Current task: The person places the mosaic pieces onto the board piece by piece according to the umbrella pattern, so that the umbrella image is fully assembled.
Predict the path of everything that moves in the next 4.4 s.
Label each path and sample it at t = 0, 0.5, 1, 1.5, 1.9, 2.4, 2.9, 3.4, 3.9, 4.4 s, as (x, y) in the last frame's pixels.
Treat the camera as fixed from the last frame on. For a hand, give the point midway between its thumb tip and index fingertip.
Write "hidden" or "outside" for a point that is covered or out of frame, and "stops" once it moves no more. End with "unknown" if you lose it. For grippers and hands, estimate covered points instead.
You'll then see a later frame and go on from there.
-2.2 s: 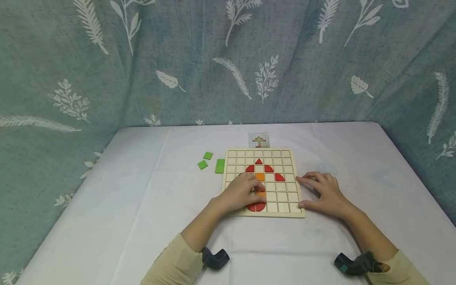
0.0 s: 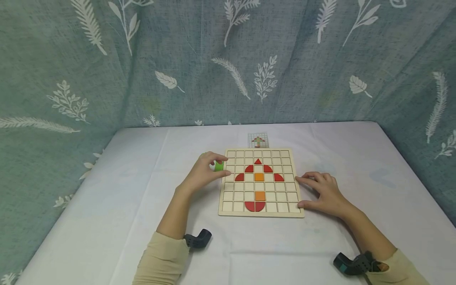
green square tile: (219, 169) (219, 169) (219, 169) (219, 169) (219, 171) (219, 173) (220, 171) (226, 163) (231, 162) (243, 163)
left hand: (221, 166) (212, 166) (211, 169) (211, 170) (212, 171) (212, 172) (212, 171) (218, 164) (224, 163) (236, 163)

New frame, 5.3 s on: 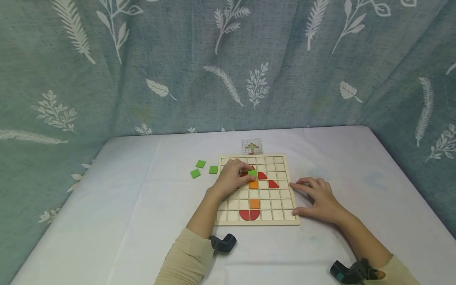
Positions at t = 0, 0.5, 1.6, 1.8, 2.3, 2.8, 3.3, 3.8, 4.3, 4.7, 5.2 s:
green square tile: (213, 170) (213, 170) (213, 170) (213, 170) (213, 170) (213, 170) (214, 169) (213, 170) (218, 169) (227, 171) (235, 173)
left hand: (246, 174) (246, 175) (244, 173) (240, 171) (228, 170) (212, 168) (206, 169) (206, 171) (211, 170) (219, 172) (228, 174)

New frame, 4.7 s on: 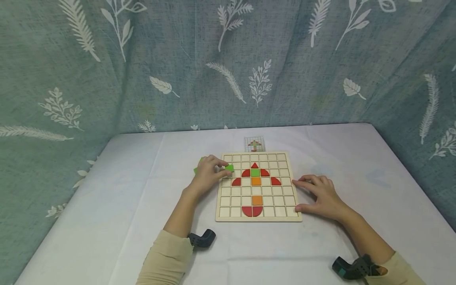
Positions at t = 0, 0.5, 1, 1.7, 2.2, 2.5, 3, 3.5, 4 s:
green square tile: (229, 168) (238, 170) (250, 172) (268, 178) stops
left hand: (222, 169) (230, 171) (243, 173) (260, 179) (258, 182) (258, 182) (258, 181) (253, 178) (235, 173)

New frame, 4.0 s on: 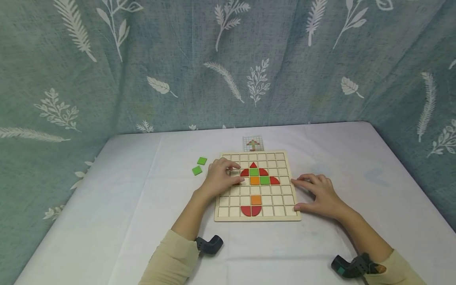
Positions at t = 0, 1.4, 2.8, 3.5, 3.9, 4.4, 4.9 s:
green square tile: (197, 170) (197, 170) (215, 174) (237, 174) (244, 179) stops
left hand: (234, 173) (193, 168) (209, 173) (230, 174) (236, 178) stops

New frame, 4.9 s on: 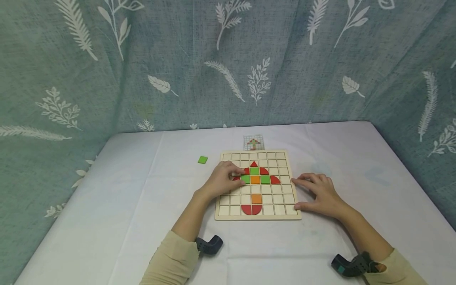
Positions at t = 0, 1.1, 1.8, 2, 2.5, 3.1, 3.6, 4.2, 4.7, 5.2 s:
green square tile: (202, 160) (202, 160) (202, 160) (202, 160) (203, 161) (206, 164) (214, 166) (229, 168) (248, 175) (255, 186)
left hand: (237, 179) (223, 169) (202, 161) (199, 161) (197, 160) (201, 163) (209, 165) (224, 167) (243, 175) (251, 186)

